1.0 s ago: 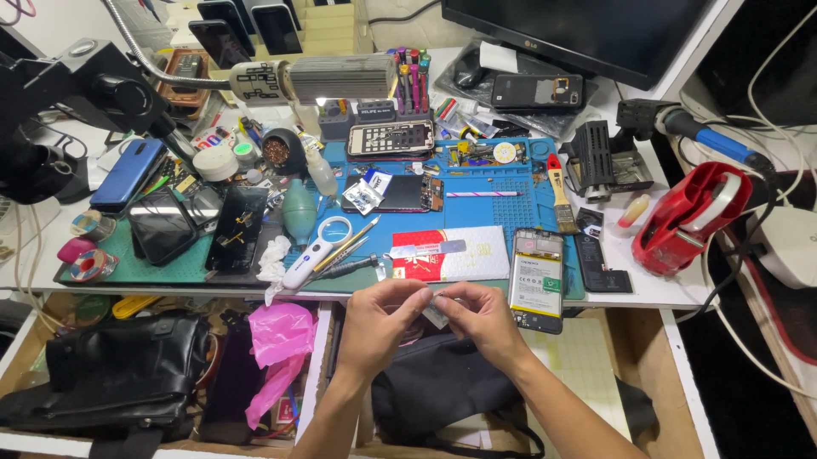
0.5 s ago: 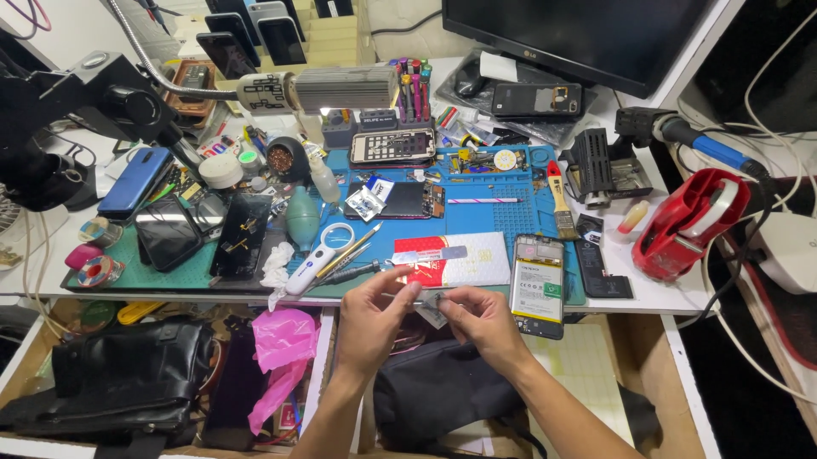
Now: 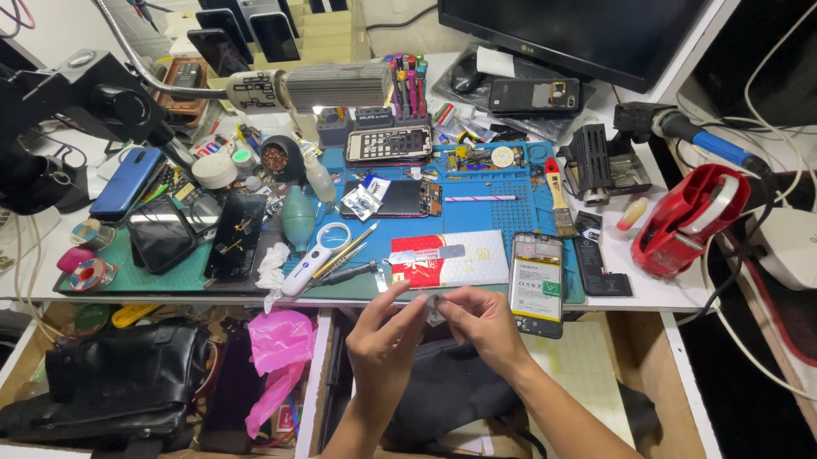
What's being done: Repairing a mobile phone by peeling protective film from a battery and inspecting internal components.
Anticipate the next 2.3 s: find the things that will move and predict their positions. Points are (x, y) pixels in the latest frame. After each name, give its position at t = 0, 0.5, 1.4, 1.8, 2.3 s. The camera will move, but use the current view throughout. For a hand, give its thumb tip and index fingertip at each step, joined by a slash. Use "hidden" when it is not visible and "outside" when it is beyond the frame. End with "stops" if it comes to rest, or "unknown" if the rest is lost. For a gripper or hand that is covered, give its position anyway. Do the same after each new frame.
left hand: (424, 310)/(424, 298) (417, 310)/(418, 314) (227, 308)/(232, 324) (255, 282)/(259, 281) (417, 268)/(413, 269)
right hand: (438, 305)/(437, 309) (439, 311)/(435, 309) (411, 339)/(401, 341) (411, 344)/(408, 352) (416, 345)/(416, 352)

